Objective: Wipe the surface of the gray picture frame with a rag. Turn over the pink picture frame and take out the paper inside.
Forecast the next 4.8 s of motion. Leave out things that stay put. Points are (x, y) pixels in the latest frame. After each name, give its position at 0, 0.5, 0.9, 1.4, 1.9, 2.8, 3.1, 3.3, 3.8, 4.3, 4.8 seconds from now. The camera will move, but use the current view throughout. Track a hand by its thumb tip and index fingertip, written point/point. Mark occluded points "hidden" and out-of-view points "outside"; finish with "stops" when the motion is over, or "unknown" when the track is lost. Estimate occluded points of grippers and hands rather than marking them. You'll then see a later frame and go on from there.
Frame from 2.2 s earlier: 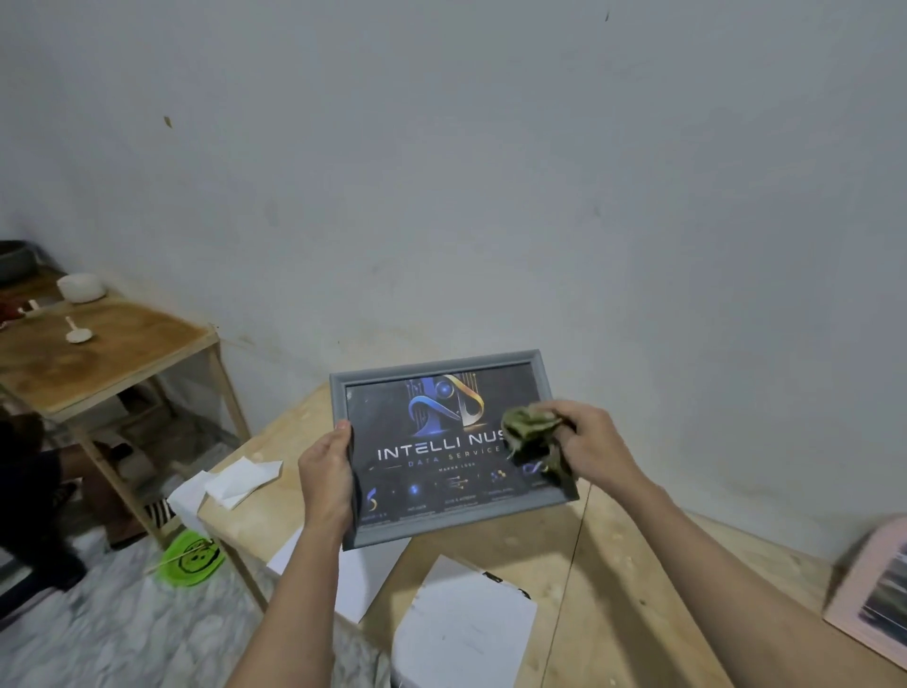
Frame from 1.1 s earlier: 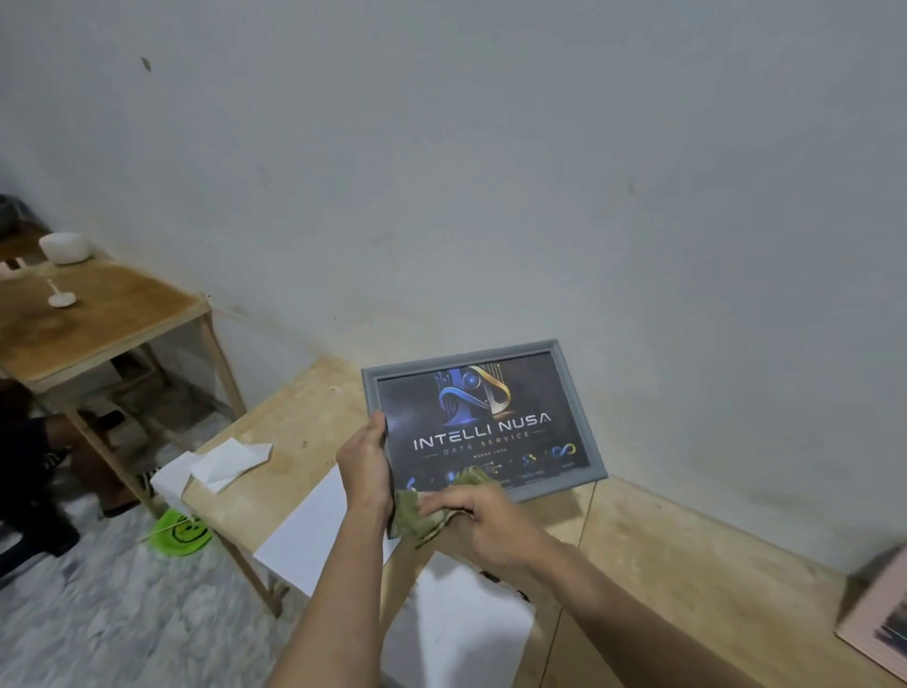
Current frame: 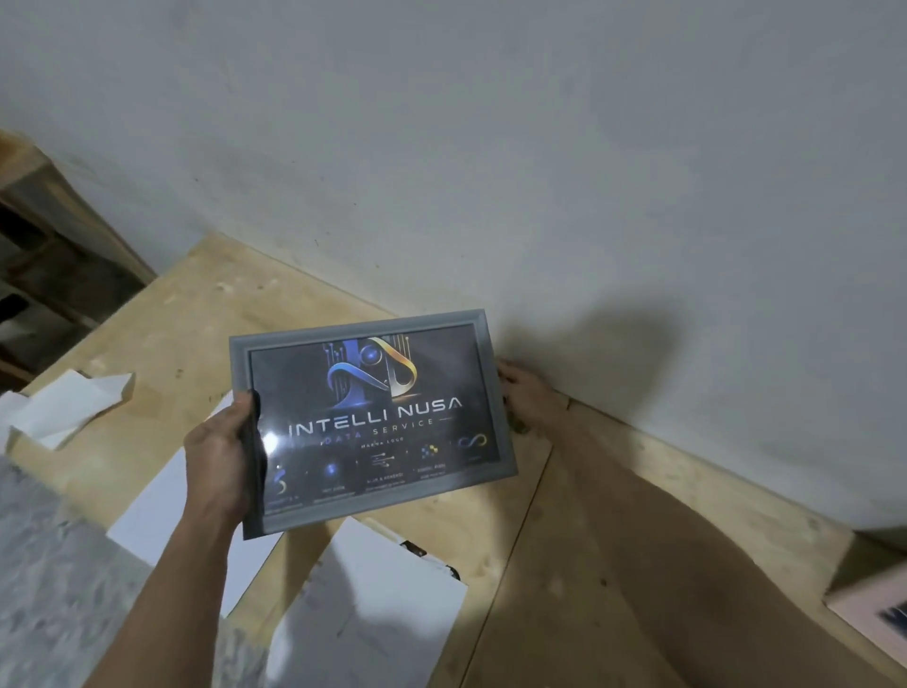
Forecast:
gray rectangular picture frame: (373, 421) (521, 465) (769, 542) (758, 469) (739, 463) stops
green striped rag: (513, 414) (508, 407) (505, 401) (500, 393) stops
pink arched picture frame: (876, 610) (876, 610) (876, 610) (876, 610) (876, 610) outside outside outside (740, 669) outside outside
left hand: (256, 392)/(267, 413) (368, 387)/(377, 393) (591, 428)/(577, 436) (643, 396)/(634, 395) (639, 398)/(628, 392) outside outside outside (644, 627)/(643, 623) (519, 680)/outside (536, 658)/(572, 678)
right hand: (486, 371)/(475, 372) (706, 467)/(698, 450) outside (901, 534)/(900, 520) (869, 526)/(865, 517) outside outside outside outside outside outside

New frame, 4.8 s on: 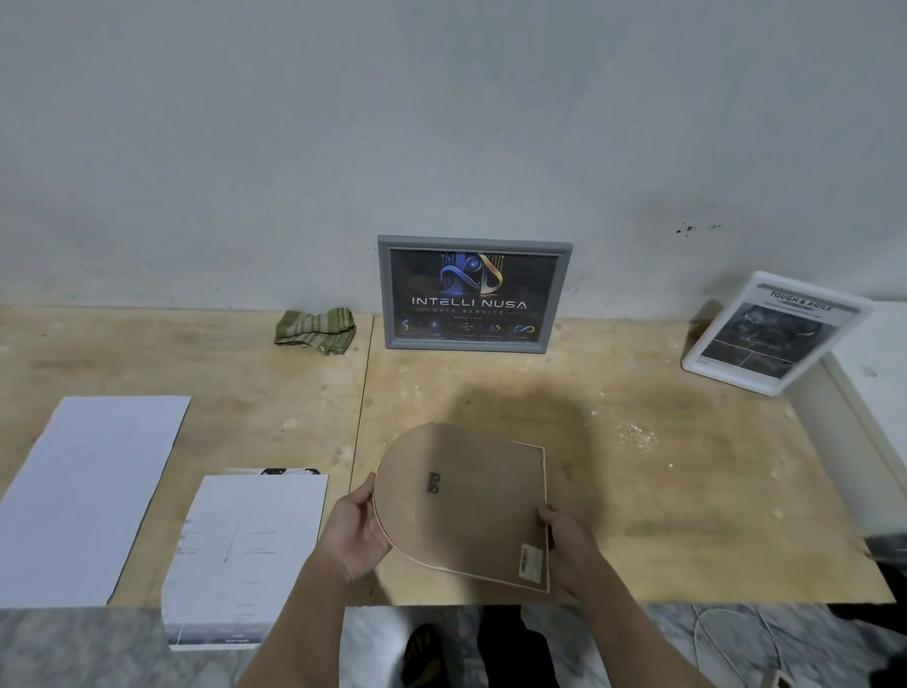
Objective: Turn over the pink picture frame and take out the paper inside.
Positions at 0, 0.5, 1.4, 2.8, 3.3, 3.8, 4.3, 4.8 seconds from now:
pink arched picture frame: (465, 506) (475, 502) (533, 500) (488, 511) stops
brown arched back panel: (465, 506) (475, 503) (436, 509) (679, 517) (698, 515) (691, 518) stops
car brochure cutout with dashboard photos: hidden hidden (519, 487) (467, 504) (467, 504) (481, 506) (476, 507) (455, 480)
left hand: (377, 477)/(403, 473) (402, 478)/(403, 483) (354, 504)/(360, 501) (578, 501)/(584, 496) (601, 489)/(607, 493) (430, 479)/(401, 478) (413, 485)/(416, 484) (383, 491)/(385, 487)
right hand: (539, 509)/(525, 503) (546, 495)/(534, 494) (521, 498)/(540, 496) (761, 524)/(749, 513) (774, 513)/(760, 501) (546, 503)/(544, 478) (548, 512)/(548, 487) (514, 469)/(515, 469)

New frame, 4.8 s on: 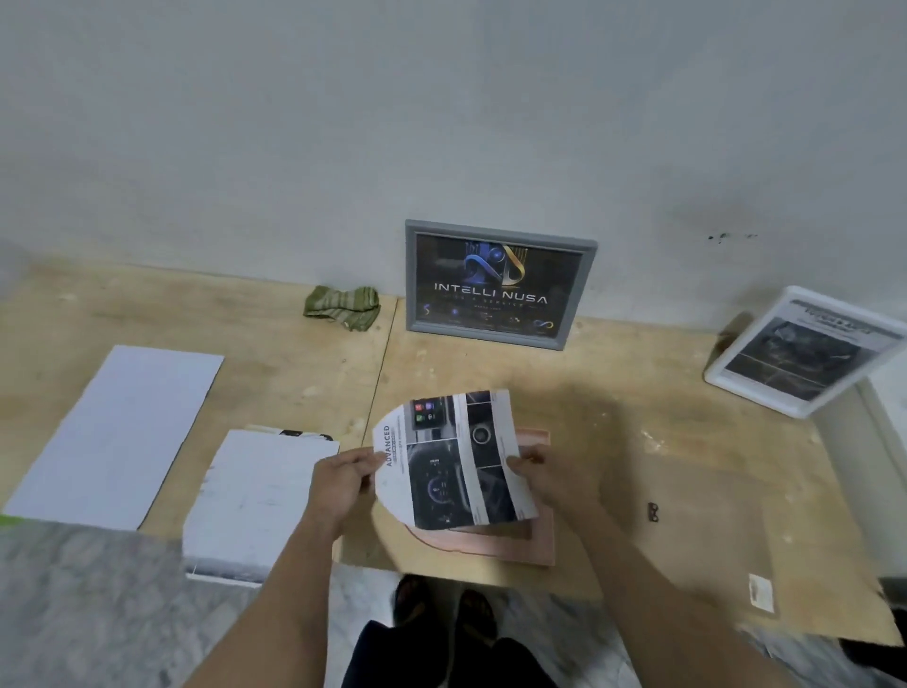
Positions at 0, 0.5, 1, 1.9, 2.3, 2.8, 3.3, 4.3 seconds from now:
car brochure cutout with dashboard photos: (453, 461) (208, 427) (111, 439) stops
truck photo cutout with white back: (255, 505) (255, 505) (255, 505) (256, 503) (238, 506) (300, 443) (466, 484) (480, 487)
left hand: (384, 463)/(385, 459) (133, 486)/(132, 494) (47, 502)/(48, 514) (228, 565)/(212, 588) (201, 578)/(169, 612) (237, 503)/(230, 516) (398, 468)/(397, 463) (413, 469)/(414, 468)
right hand: (511, 456)/(513, 457) (249, 383)/(251, 386) (139, 380)/(140, 384) (276, 444)/(276, 438) (286, 437)/(288, 420) (343, 402)/(349, 401) (529, 483)/(526, 489) (541, 483)/(539, 474)

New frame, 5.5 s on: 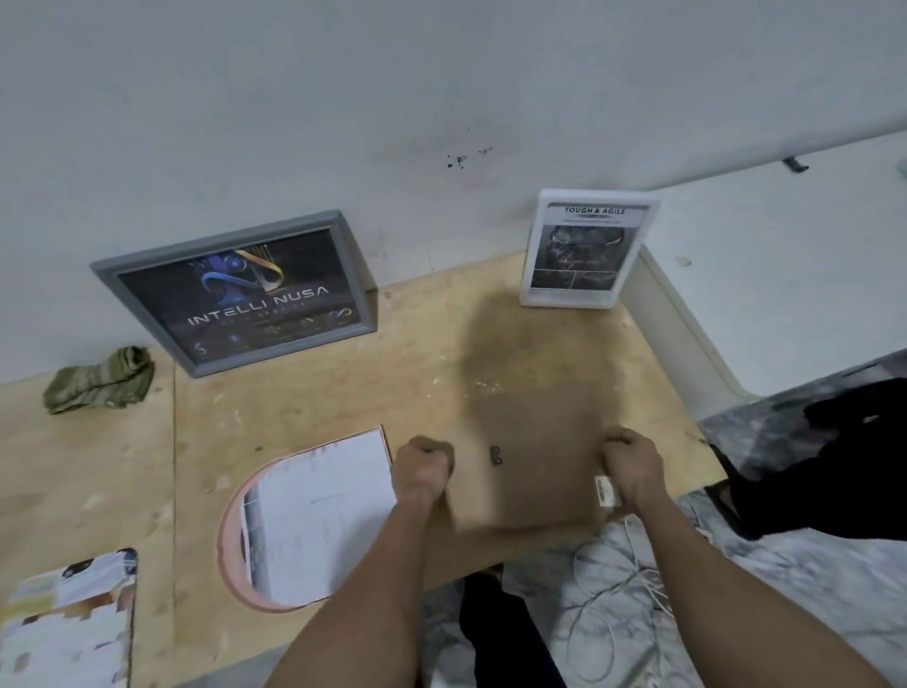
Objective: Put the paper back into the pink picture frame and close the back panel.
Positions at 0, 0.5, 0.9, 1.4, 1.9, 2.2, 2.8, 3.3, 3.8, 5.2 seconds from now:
pink arched picture frame: (300, 522) (300, 522) (300, 522) (300, 522) (340, 514) (335, 506) (302, 493) (291, 500) (262, 464) (204, 402)
brown arched back panel: (530, 460) (306, 518) (294, 543) (283, 537) (291, 540) (279, 542) (226, 560) (198, 591) (155, 556) (19, 519)
left hand: (442, 457)/(447, 459) (221, 531)/(228, 526) (223, 559)/(226, 543) (193, 552)/(205, 537) (225, 541)/(229, 537) (219, 564)/(224, 550) (191, 595)/(170, 536) (121, 566)/(127, 547) (117, 554)/(130, 517) (13, 465)/(104, 491)
right hand: (607, 450)/(596, 440) (416, 483)/(403, 462) (407, 509)/(393, 488) (392, 507)/(378, 488) (383, 492)/(381, 490) (366, 498)/(363, 482) (331, 552)/(334, 515) (298, 463)/(308, 458) (273, 536)/(297, 478) (199, 516)/(185, 503)

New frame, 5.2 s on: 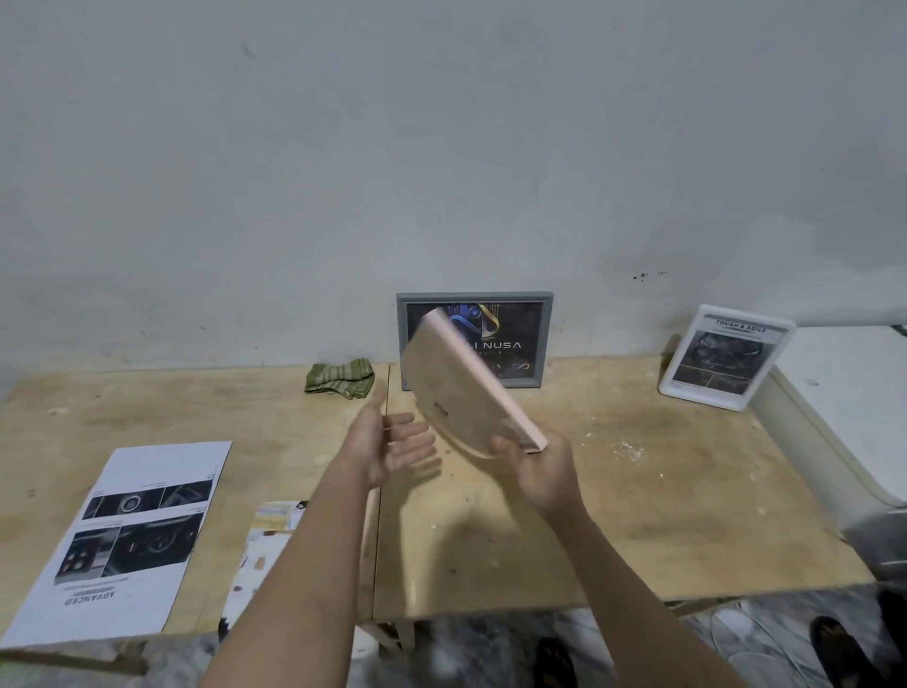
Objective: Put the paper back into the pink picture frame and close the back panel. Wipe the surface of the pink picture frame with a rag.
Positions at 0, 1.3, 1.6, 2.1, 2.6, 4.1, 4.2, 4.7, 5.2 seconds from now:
green striped rag: (340, 379) (329, 376) (323, 381) (267, 327) (270, 312) (189, 433) (212, 472) (85, 369) (148, 494)
pink arched picture frame: (471, 386) (278, 433) (276, 445) (273, 392) (256, 386) (206, 367) (199, 382) (212, 354) (202, 380)
truck photo cutout with white back: hidden (274, 427) (272, 438) (269, 387) (251, 383) (197, 356) (191, 373) (205, 340) (193, 371)
left hand: (393, 383)/(416, 421) (228, 446)/(233, 443) (227, 456)/(229, 454) (218, 406)/(219, 397) (183, 404)/(183, 388) (104, 386)/(118, 377) (96, 400)/(115, 395) (64, 383)/(99, 354) (79, 382)/(107, 376)
right hand: (502, 439)/(499, 426) (335, 353)/(343, 357) (338, 373)/(328, 367) (282, 340)/(246, 328) (300, 312)/(249, 302) (207, 430)/(156, 435) (228, 463)/(184, 479) (82, 397)/(32, 372) (173, 487)/(112, 524)

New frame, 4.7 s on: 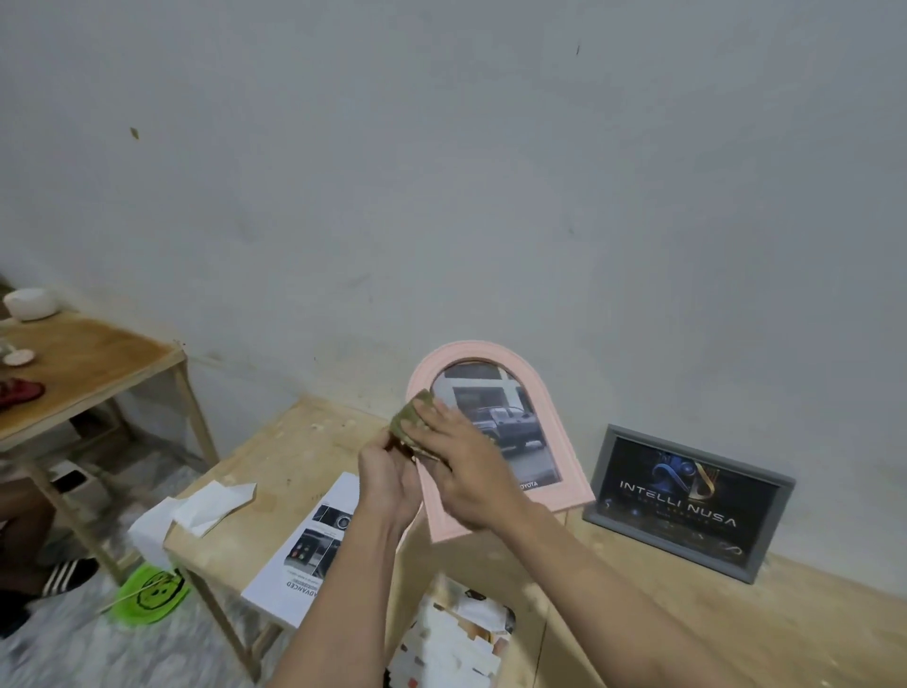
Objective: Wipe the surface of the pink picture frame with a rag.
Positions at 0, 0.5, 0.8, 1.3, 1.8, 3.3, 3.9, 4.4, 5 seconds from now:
green striped rag: (411, 420) (411, 532) (485, 526) (490, 411) (520, 355) (455, 459) (458, 388) (466, 383) (427, 492)
pink arched picture frame: (493, 438) (475, 455) (465, 455) (473, 441) (503, 462) (467, 443) (495, 452) (485, 436) (493, 419)
truck photo cutout with white back: (495, 427) (474, 446) (463, 449) (468, 437) (499, 458) (460, 378) (474, 464) (473, 437) (490, 406)
left hand: (403, 427)/(430, 414) (407, 429)/(421, 430) (403, 422)/(416, 418) (407, 414)/(417, 406) (436, 424)/(430, 391) (388, 403)/(404, 415) (417, 407)/(432, 422) (407, 391)/(419, 406) (417, 384)/(425, 395)
right hand: (423, 444)/(403, 417) (452, 537)/(409, 547) (534, 534)/(490, 538) (506, 437)/(488, 426) (522, 386)/(500, 355) (479, 427)/(451, 401) (477, 414)/(463, 372) (501, 408)/(463, 378) (445, 489)/(402, 482)

